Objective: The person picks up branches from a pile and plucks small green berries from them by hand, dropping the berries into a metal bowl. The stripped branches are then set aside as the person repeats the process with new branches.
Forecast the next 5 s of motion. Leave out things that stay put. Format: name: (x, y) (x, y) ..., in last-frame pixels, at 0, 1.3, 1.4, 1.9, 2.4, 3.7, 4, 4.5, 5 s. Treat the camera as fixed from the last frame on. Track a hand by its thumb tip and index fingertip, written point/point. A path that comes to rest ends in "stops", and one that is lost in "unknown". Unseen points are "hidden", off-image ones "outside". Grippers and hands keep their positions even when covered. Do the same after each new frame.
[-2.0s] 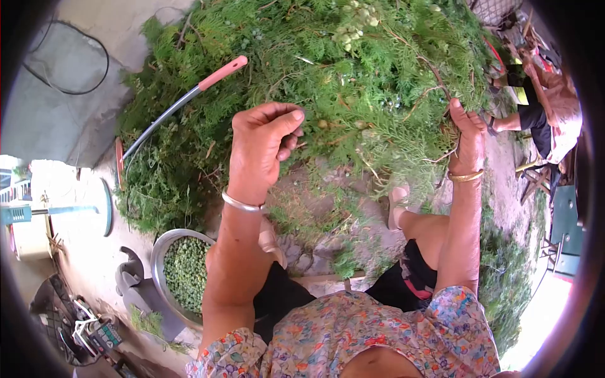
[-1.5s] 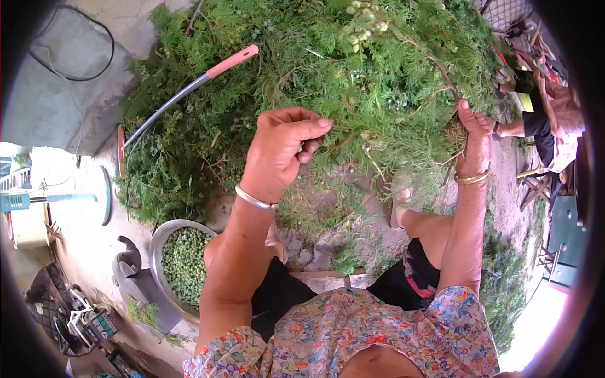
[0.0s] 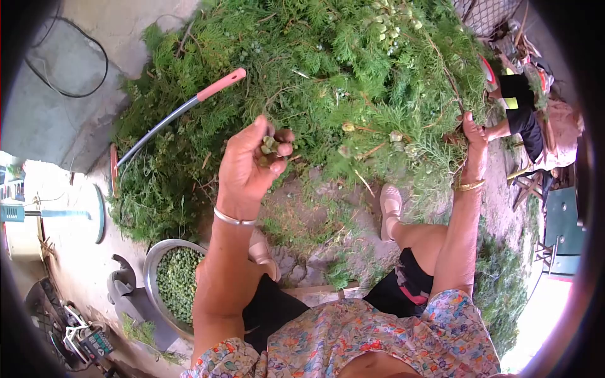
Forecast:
leafy cypress branch with berries: (416, 99) (390, 122) (389, 116) (410, 99) (387, 100) (388, 100) (375, 111) (365, 117) (372, 118)
handful of small green berries: (268, 146) hidden hidden (273, 151) (292, 155) (251, 131) (304, 163) (317, 169) (322, 171)
left hand: (262, 122)/(270, 129) (331, 181)/(331, 175) (315, 170)/(314, 161) (265, 116)/(282, 127) (303, 117)/(308, 122) (235, 100)/(254, 113) (319, 127)/(321, 134) (318, 134)/(320, 142) (331, 147)/(329, 151)
right hand: (465, 111)/(463, 123) (438, 111)/(447, 137) (442, 110)/(446, 134) (467, 112)/(464, 119) (447, 112)/(449, 127) (442, 110)/(455, 139) (426, 115)/(442, 144) (409, 121)/(427, 147) (413, 120)/(429, 147)

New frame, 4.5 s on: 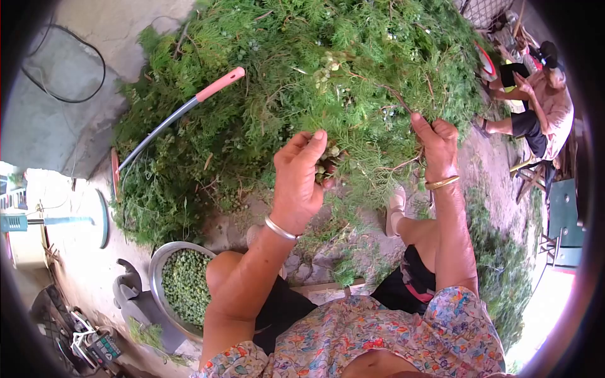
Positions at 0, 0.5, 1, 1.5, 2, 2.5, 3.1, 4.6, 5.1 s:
leafy cypress branch with berries: (369, 113) (376, 115) (381, 109) (387, 109) (382, 114) (381, 114) (379, 109) (374, 129) (380, 114)
handful of small green berries: (321, 168) (326, 170) (299, 160) (269, 149) (322, 166) (312, 165) (269, 135) (287, 161) hidden
left hand: (321, 132)/(323, 141) (334, 145)/(333, 149) (324, 161)/(319, 167) (273, 121)/(279, 134) (331, 135)/(332, 144) (322, 141)/(323, 145) (258, 109)/(273, 109) (303, 134)/(306, 135) (351, 158)/(350, 164)
right hand: (413, 116)/(432, 142) (417, 115)/(433, 143) (415, 120)/(432, 144) (427, 118)/(441, 143) (425, 116)/(440, 143) (423, 117)/(439, 143) (426, 117)/(440, 142) (414, 128)/(435, 148) (425, 114)/(438, 139)

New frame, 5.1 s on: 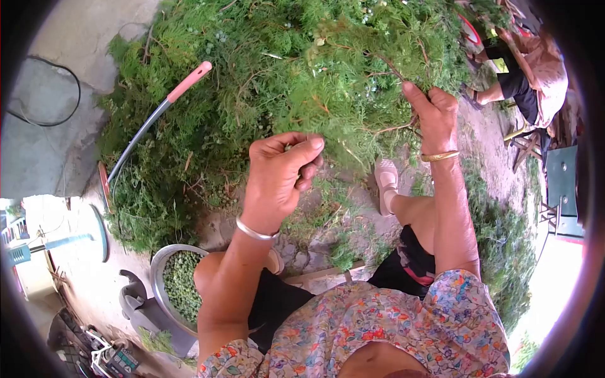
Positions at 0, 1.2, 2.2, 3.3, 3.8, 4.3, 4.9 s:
leafy cypress branch with berries: (354, 90) (351, 88) (338, 90) (363, 100) (335, 112) (337, 110) (355, 148)
handful of small green berries: hidden (280, 161) (233, 150) hidden hidden hidden hidden
left hand: (322, 142)/(323, 149) (292, 126)/(294, 128) (233, 117)/(236, 113) (185, 310)/(186, 311) (157, 283)/(154, 275) (334, 210)/(338, 199) (340, 239)/(340, 231)
right hand: (404, 86)/(422, 112) (413, 116)/(394, 105) (386, 96)/(395, 118) (417, 106)/(415, 122) (406, 114)/(392, 114) (396, 113)/(381, 109) (401, 123)/(403, 135)

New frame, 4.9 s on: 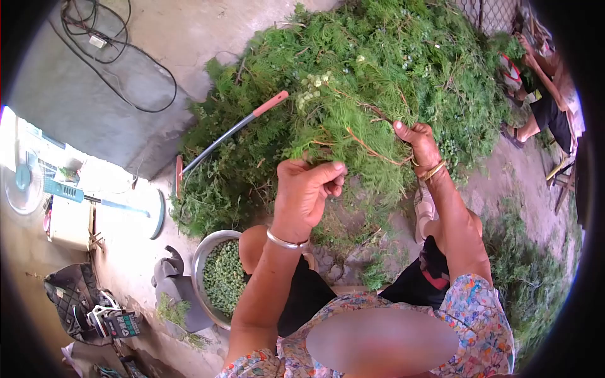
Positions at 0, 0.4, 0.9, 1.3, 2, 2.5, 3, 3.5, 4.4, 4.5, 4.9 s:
leafy cypress branch with berries: (354, 128) (369, 131) (349, 146) (342, 153) (168, 263) (178, 264) (167, 287) (188, 285) (201, 274) (202, 274) (189, 275)
left hand: (336, 164)/(337, 162) (223, 204)/(225, 204) (244, 235)/(236, 222) (310, 168)/(321, 166) (158, 282)/(155, 271) (140, 276)/(140, 271) (128, 293)/(130, 289) (149, 285)/(152, 281) (162, 271)/(164, 266) (162, 271)/(163, 266) (152, 274)/(154, 268)
right hand: (394, 122)/(399, 132) (409, 128)/(430, 143) (392, 150)/(415, 160) (372, 192)/(385, 194) (331, 298)/(331, 293) (321, 298)/(324, 281) (323, 293)/(324, 292) (340, 277)/(337, 275) (321, 235)/(325, 230) (314, 250)/(315, 245) (315, 220)/(313, 212)

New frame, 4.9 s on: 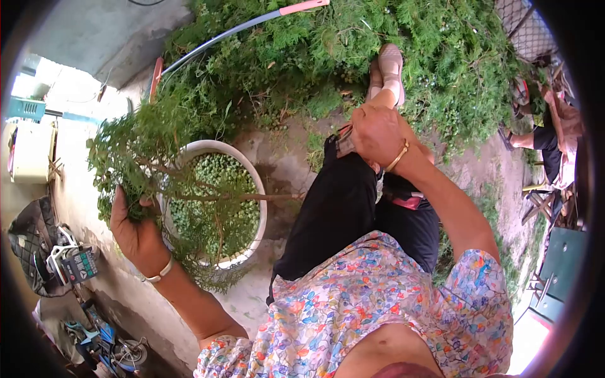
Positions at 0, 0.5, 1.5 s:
leafy cypress branch with berries: (175, 189) (178, 187) (269, 142)
left hand: (118, 189)/(122, 179) (123, 199)/(129, 184) (190, 158)/(211, 133)
right hand: (359, 131)/(360, 121) (412, 101)/(412, 102) (417, 128)/(419, 125)

